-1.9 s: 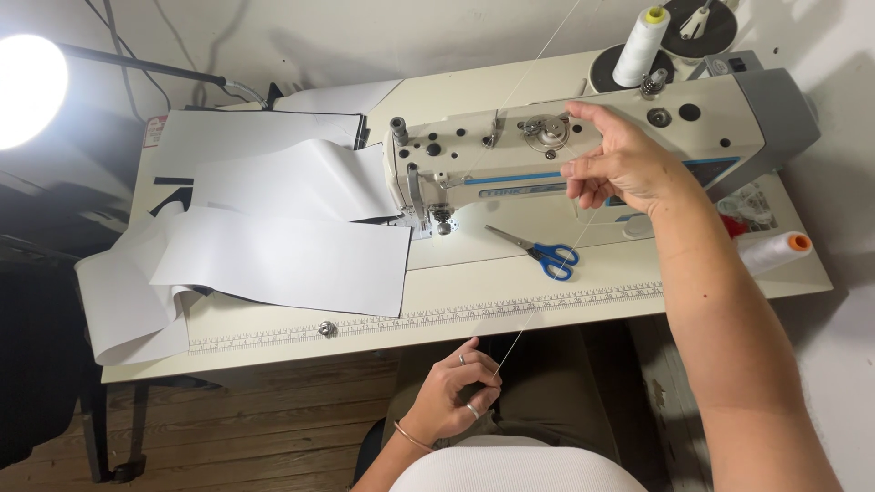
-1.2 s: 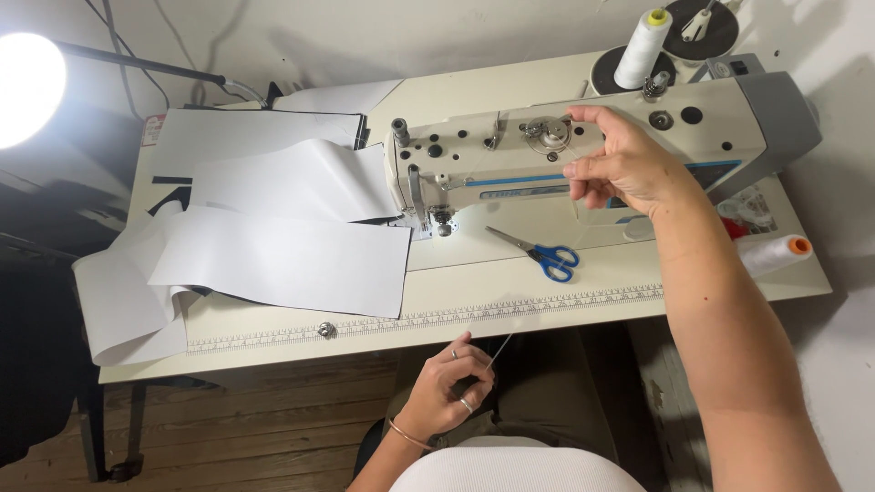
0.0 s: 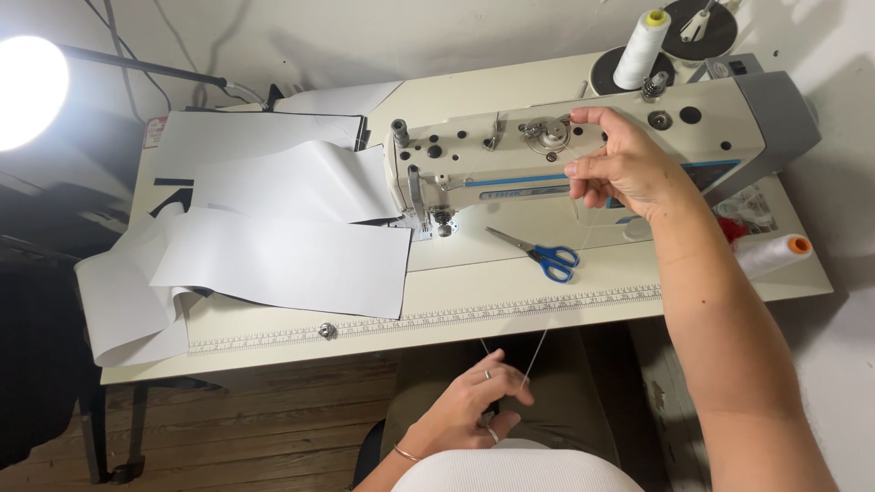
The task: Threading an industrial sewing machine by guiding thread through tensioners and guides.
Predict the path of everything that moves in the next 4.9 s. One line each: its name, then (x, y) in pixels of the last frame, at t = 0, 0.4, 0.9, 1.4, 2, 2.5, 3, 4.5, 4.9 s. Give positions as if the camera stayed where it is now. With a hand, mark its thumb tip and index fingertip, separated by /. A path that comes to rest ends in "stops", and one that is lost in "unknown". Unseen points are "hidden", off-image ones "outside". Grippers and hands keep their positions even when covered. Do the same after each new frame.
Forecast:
left hand: (508, 417)/(524, 404) (507, 413)/(521, 400) (506, 412)/(522, 399) (497, 412)/(517, 401) (500, 407)/(520, 412) (502, 420)/(525, 428) (497, 426)/(524, 430) (488, 418)/(520, 425) (490, 419)/(519, 424)

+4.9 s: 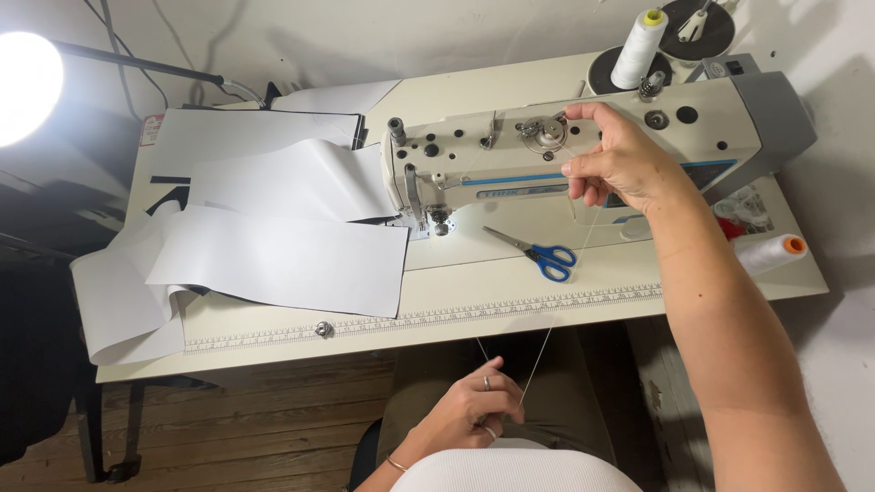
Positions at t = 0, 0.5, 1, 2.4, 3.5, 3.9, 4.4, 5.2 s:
right hand: (564, 168)/(564, 120) (566, 168)/(563, 120) (565, 169)/(564, 121) (563, 170)/(563, 117) (561, 173)/(566, 107) stops

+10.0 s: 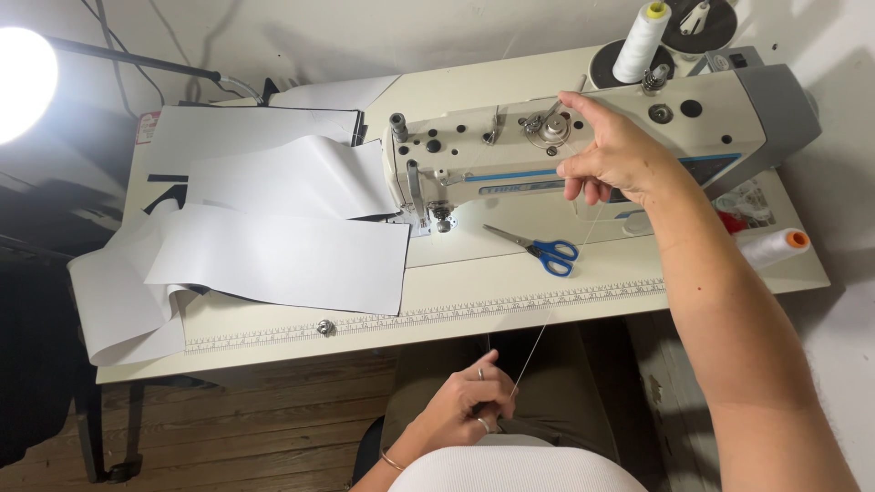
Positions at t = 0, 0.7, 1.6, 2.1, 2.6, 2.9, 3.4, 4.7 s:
left hand: (485, 415)/(505, 417) (483, 415)/(505, 418) (483, 410)/(494, 424) (479, 411)/(494, 423) (480, 412)/(493, 426) (480, 415)/(494, 426) (483, 418)/(506, 427) (526, 436)/(558, 427)

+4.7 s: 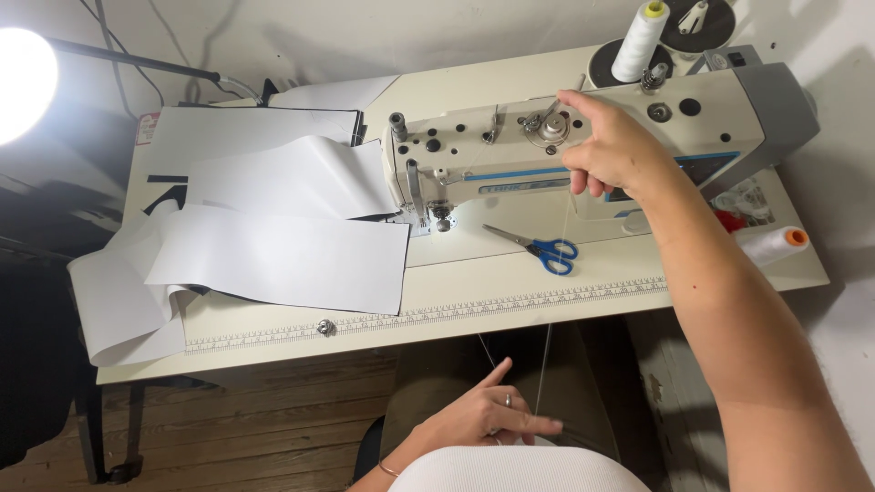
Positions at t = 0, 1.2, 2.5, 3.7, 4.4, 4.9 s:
white sewing thread: (550, 329) (560, 330) (568, 323) (554, 325) stops
left hand: (525, 433)/(557, 423) (540, 451)/(573, 449) (533, 446)/(563, 419) (532, 446)/(560, 432) (523, 432)/(555, 429) (517, 433)/(552, 433)

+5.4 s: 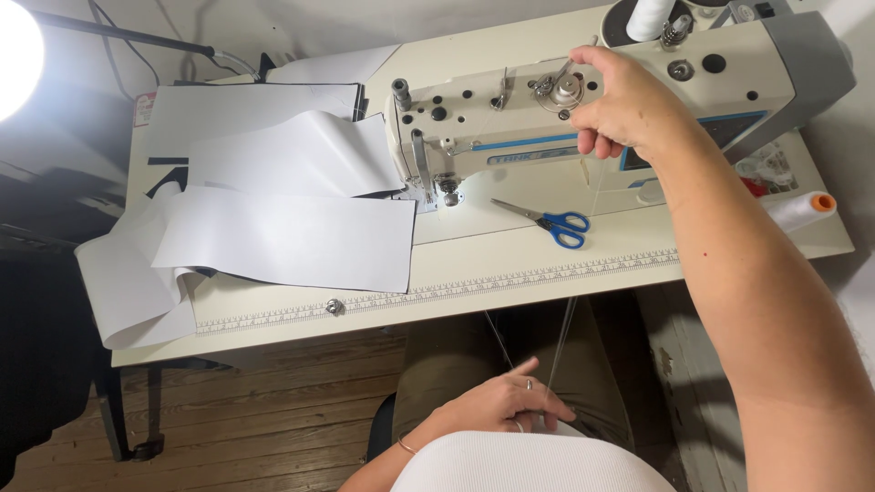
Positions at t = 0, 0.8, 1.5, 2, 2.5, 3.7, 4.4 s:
white sewing thread: (570, 305) (563, 305) (575, 297) (572, 298) (562, 299) (604, 226) (573, 183)
left hand: (521, 414)/(571, 417) (516, 407)/(564, 410) (522, 410)/(566, 415) (514, 407)/(563, 409) (511, 400)/(554, 398) (605, 325)/(619, 279) (582, 295)/(580, 228)
right hand: (588, 123)/(575, 57) (592, 124)/(574, 56) (587, 123)/(572, 62) (587, 121)/(573, 62) (588, 123)/(574, 64) (575, 107)/(574, 63) (600, 101)/(576, 69)

